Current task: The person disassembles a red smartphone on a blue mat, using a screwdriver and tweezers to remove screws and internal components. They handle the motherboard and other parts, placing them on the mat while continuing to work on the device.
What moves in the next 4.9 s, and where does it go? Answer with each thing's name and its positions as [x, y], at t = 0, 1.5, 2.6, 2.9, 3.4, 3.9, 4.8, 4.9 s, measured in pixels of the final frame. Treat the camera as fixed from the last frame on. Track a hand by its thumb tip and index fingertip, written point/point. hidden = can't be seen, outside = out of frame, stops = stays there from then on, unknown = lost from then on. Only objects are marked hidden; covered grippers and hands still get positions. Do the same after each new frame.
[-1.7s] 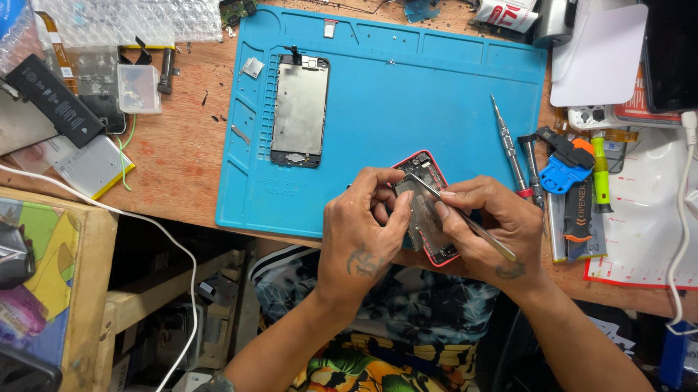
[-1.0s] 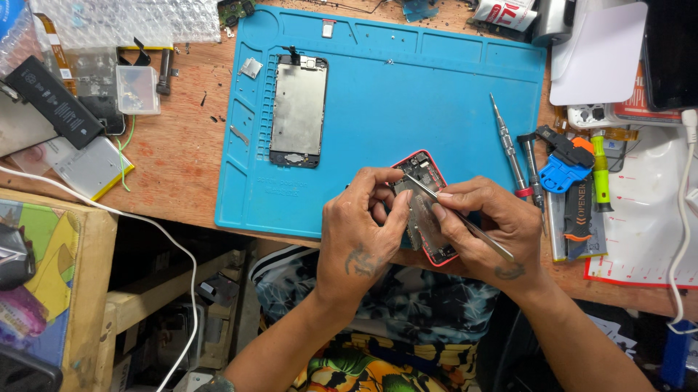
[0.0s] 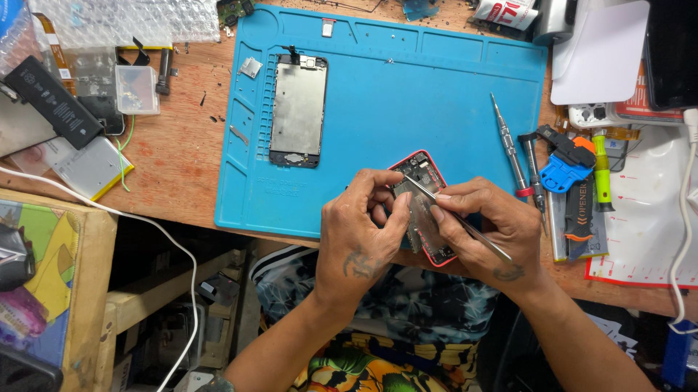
metal tweezers: [457, 217] [455, 218] [455, 220] [451, 220] [445, 223] stops
left hand: [408, 197]/[400, 180] [405, 199]/[397, 186] [400, 190]/[392, 186] [399, 191]/[392, 186] [399, 190]/[391, 188] [402, 191]/[392, 186] [391, 190]/[392, 183] [390, 191]/[392, 180]
right hand: [438, 211]/[442, 202] [435, 212]/[442, 202] [434, 213]/[441, 198] [434, 213]/[437, 198] [426, 221]/[430, 205] [421, 230]/[424, 208] stops

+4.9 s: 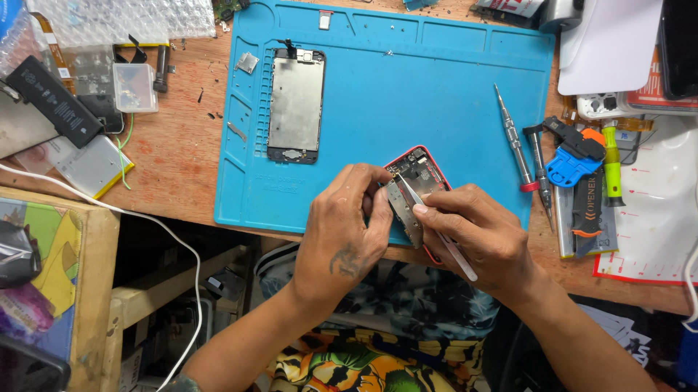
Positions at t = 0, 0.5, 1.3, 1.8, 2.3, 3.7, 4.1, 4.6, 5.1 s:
right hand: [420, 232]/[417, 208] [418, 234]/[416, 208] [421, 219]/[430, 201] [420, 220]/[423, 201] [420, 220]/[423, 203] [428, 218]/[435, 198] [426, 220]/[432, 203] stops

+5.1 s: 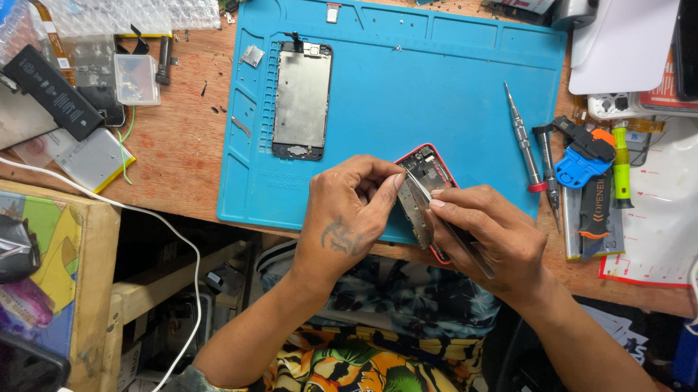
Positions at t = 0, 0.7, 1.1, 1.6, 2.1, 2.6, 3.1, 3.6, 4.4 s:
metal tweezers: [448, 222] [455, 220] [453, 221] [451, 221] [450, 223] [458, 222] [462, 217] [455, 213] [454, 215]
right hand: [429, 218]/[437, 203] [439, 216]/[448, 198] [433, 217]/[443, 198] [432, 220]/[442, 201] [431, 219]/[438, 204] [439, 213]/[449, 198] [440, 208]/[452, 193] [439, 207]/[446, 189] [434, 212]/[443, 193]

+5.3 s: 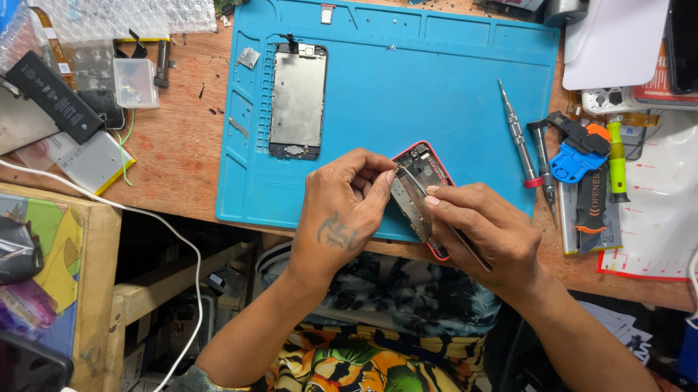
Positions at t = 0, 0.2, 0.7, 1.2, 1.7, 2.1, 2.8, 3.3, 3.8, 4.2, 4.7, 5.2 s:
metal tweezers: [444, 218] [443, 218] [441, 221] [441, 221] [441, 223] [441, 225] [446, 225] [447, 223] [452, 223] [472, 217] [463, 211] [472, 213]
phone motherboard: [409, 206] [409, 206] [409, 205] [409, 204] [409, 200] [410, 200] [411, 201] [412, 201] [413, 201] [414, 203] [415, 203] [422, 215]
left hand: [392, 173]/[394, 170] [392, 173]/[394, 168] [393, 173]/[393, 164] [394, 172]/[394, 164] [383, 200]/[391, 164] [395, 198]/[391, 180] [410, 212]/[393, 185] [410, 211]/[394, 175] [410, 211]/[394, 177] [422, 214]/[387, 178] [381, 183]/[392, 155] [392, 220]/[398, 149]
right hand: [430, 216]/[431, 200] [429, 218]/[429, 200] [426, 226]/[425, 202] [424, 229]/[425, 203] [423, 232]/[424, 204] [422, 229]/[425, 206] [427, 227]/[428, 206] [429, 222]/[431, 205] [433, 219]/[440, 202] [452, 207]/[460, 191] [421, 225]/[433, 204] [420, 231]/[446, 208]

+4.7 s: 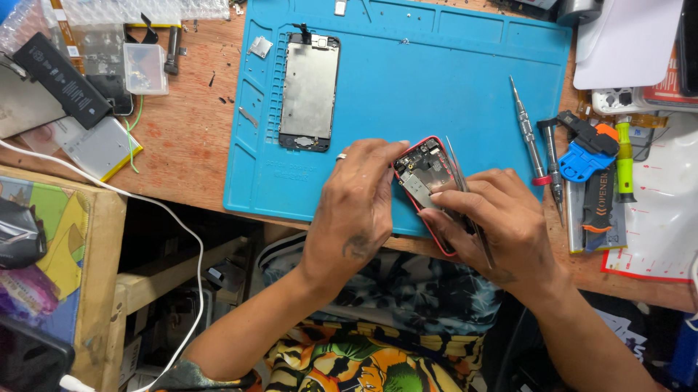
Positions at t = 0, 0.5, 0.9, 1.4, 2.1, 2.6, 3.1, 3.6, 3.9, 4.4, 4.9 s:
red smartphone housing: [436, 195] [432, 195] [437, 201] [441, 178] [440, 181] [440, 181] [438, 186] [452, 180] stops
metal tweezers: [469, 203] [478, 205] [533, 183] [551, 183] [499, 202] [487, 231] [484, 176] [511, 193] [496, 239] [473, 221] [469, 214]
phone motherboard: [421, 195] [427, 207] [455, 188] [476, 209] [433, 223] [420, 241] [388, 232] [380, 208] [403, 212] [413, 208] [420, 206]
left hand: [388, 174]/[400, 146] [398, 211]/[405, 139] [413, 220]/[425, 135] [441, 220]/[383, 164] [402, 238]/[392, 207] [410, 237]/[411, 232] [387, 228]/[377, 199] [379, 198]/[373, 174] [404, 195]/[394, 175] [413, 193]/[395, 177] [420, 192]/[399, 173]
right hand: [426, 217]/[440, 196] [425, 223]/[453, 200] [478, 201]/[509, 181] [505, 203]/[524, 183] [458, 220]/[472, 204] [438, 239]/[463, 223] [435, 231]/[456, 177] [443, 220]/[491, 178] [507, 266]/[481, 201] [441, 205]/[454, 189] [442, 201]/[456, 190]

